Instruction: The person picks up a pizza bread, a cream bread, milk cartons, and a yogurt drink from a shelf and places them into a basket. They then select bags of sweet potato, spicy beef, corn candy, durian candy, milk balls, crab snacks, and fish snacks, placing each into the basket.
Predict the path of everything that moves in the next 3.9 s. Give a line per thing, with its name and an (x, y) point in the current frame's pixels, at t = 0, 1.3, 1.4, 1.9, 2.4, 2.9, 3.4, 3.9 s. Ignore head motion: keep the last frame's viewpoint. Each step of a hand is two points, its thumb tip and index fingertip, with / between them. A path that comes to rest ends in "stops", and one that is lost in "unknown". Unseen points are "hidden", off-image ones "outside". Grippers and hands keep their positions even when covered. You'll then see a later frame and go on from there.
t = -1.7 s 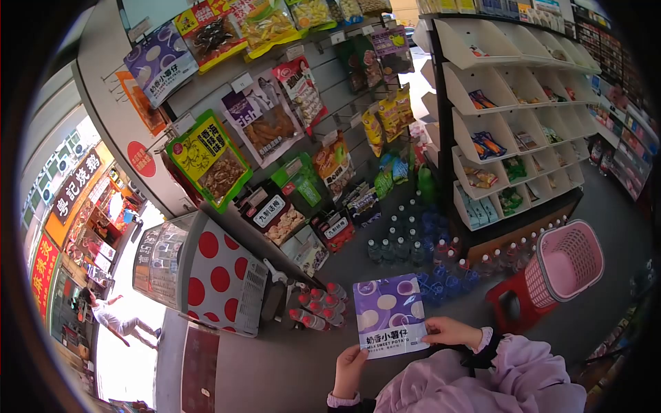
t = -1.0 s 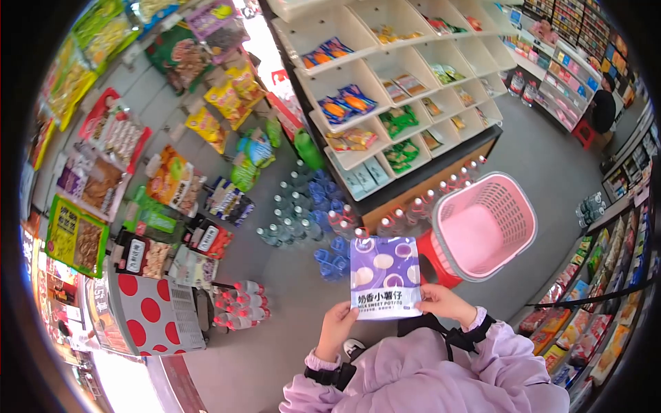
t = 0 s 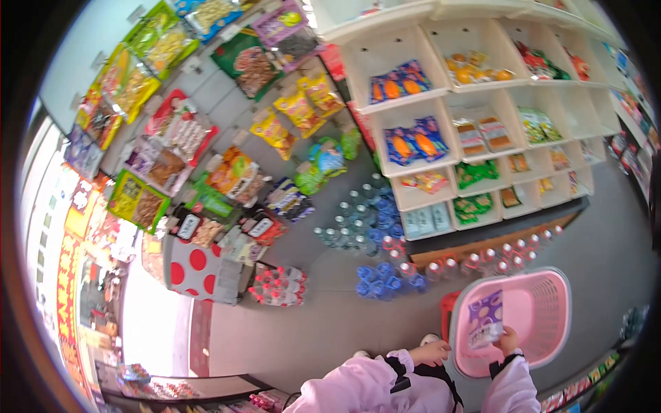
purple sweet potato bag: (485, 317) (490, 330) stops
purple sweet potato bag: (83, 152) (83, 152) (83, 152) (83, 152) (83, 152) (82, 154) (77, 157) (85, 191)
left hand: (447, 357)/(451, 351) (232, 351)/(237, 344) (226, 348)/(230, 342) (146, 295)/(148, 287) (95, 213)/(95, 207) (83, 182)/(87, 177) (77, 183)/(80, 178) (89, 217)/(91, 213)
right hand: (499, 337)/(498, 327) (228, 336)/(228, 331) (217, 336)/(216, 331) (145, 270)/(142, 264) (101, 170)/(97, 160) (95, 154)/(99, 144) (87, 153)/(87, 150) (96, 190)/(96, 187)

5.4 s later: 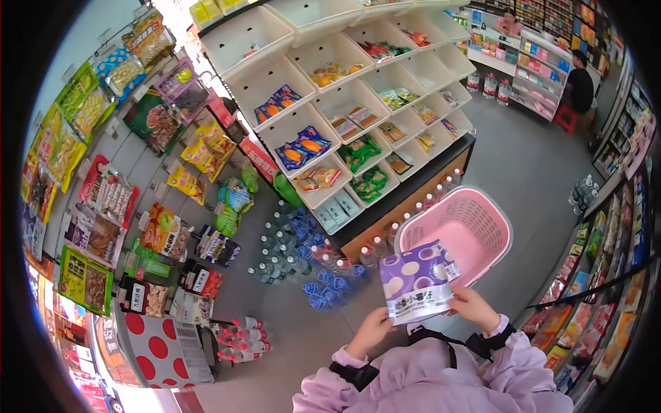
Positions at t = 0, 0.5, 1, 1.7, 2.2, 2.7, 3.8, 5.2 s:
purple sweet potato bag: (416, 283) (439, 252) (431, 267) (434, 256) stops
red and yellow spicy beef bag: (35, 181) (35, 181) (35, 181) (35, 181) (35, 181) (35, 181) (37, 187) (46, 206)
left hand: (394, 321)/(398, 312) (438, 287)/(436, 282) (383, 336)/(384, 329) (307, 367)/(308, 359) (254, 401)/(255, 397) (226, 388)/(227, 383) (39, 218)/(35, 222) (43, 232)/(44, 225)
right hand: (448, 304)/(442, 296) (466, 257)/(461, 249) (446, 268)/(439, 262) (396, 252)/(392, 239) (242, 340)/(234, 329) (184, 320)/(176, 310) (52, 186)/(48, 169) (58, 204)/(57, 198)

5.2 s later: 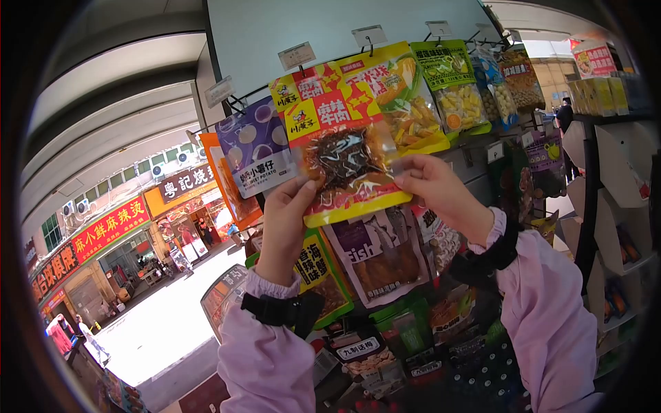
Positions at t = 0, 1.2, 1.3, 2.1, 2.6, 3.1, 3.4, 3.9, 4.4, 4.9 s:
red and yellow spicy beef bag: (305, 85) (305, 85) (305, 85) (305, 85) (305, 85) (305, 85) (305, 85) (305, 85) (305, 85) (313, 121)

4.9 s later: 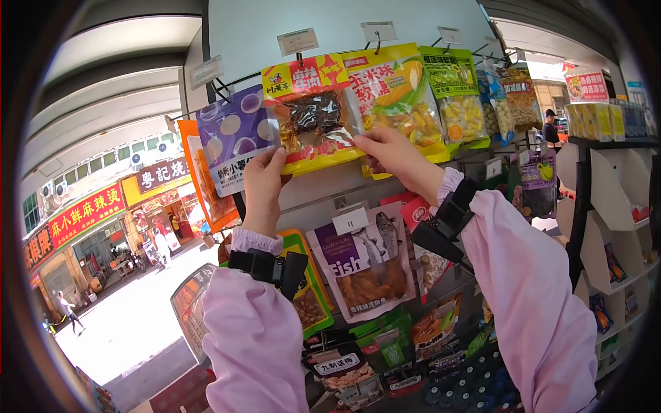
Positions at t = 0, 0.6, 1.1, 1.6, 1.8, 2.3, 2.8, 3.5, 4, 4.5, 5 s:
red and yellow spicy beef bag: (313, 114) (313, 100) (317, 119) (437, 333) (467, 370) (558, 399) hidden hidden hidden hidden hidden
left hand: (284, 150)/(282, 149) (275, 132)/(277, 129) (273, 158)/(280, 154) (394, 381)/(396, 373) (436, 407)/(437, 394) outside unknown
right hand: (356, 142)/(357, 143) (359, 116)/(353, 113) (371, 145)/(367, 150) (465, 373)/(457, 360) (491, 403)/(486, 393) unknown

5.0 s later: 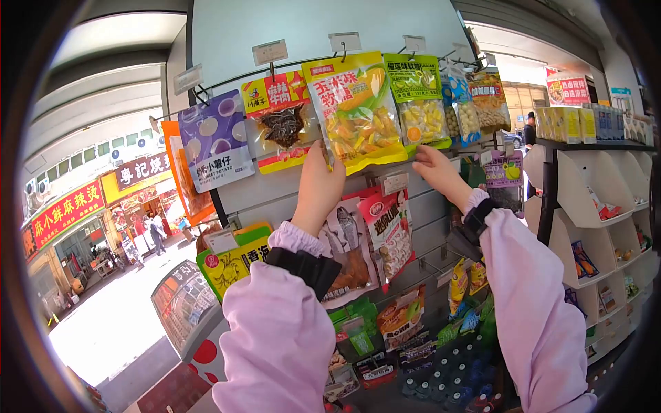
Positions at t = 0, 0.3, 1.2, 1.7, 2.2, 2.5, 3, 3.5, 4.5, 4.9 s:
yellow corn candy bag: (355, 112) (355, 112) (364, 101) (381, 147) (469, 351) (562, 385) hidden hidden hidden hidden
left hand: (336, 161)/(320, 145) (337, 153)/(323, 147) (346, 127)/(348, 124) (373, 187)/(374, 179) (435, 391)/(436, 384) outside unknown
right hand: (415, 166)/(419, 146) (400, 149)/(406, 143) (420, 130)/(415, 129) (449, 175)/(444, 175) (499, 389)/(493, 380) outside unknown

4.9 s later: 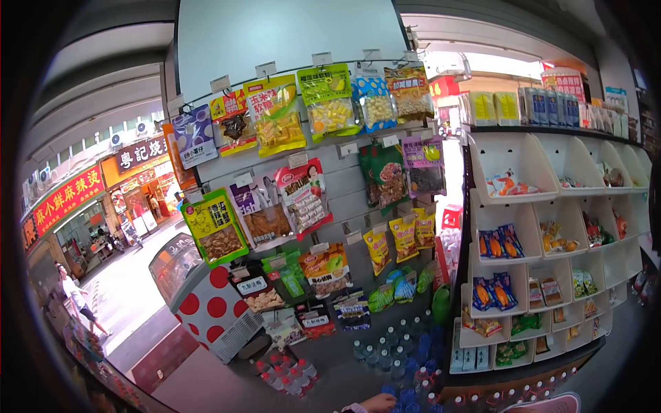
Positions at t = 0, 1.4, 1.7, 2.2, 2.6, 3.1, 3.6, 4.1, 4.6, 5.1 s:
green durian candy bag: (328, 101) (326, 103) (327, 104) (327, 101) (329, 100) (339, 152) (435, 297) (533, 409) outside outside
left hand: (398, 404)/(398, 404) (314, 122)/(307, 117) (315, 120)/(312, 117) (316, 111)/(316, 106) (318, 111)/(319, 106) (325, 176)/(327, 166) (400, 327)/(406, 317) outside outside outside
right hand: outside/(510, 412) (332, 123)/(353, 123) (337, 118)/(349, 126) (342, 111)/(354, 117) (343, 110)/(355, 116) (370, 166)/(370, 169) (445, 344)/(437, 334) outside outside outside

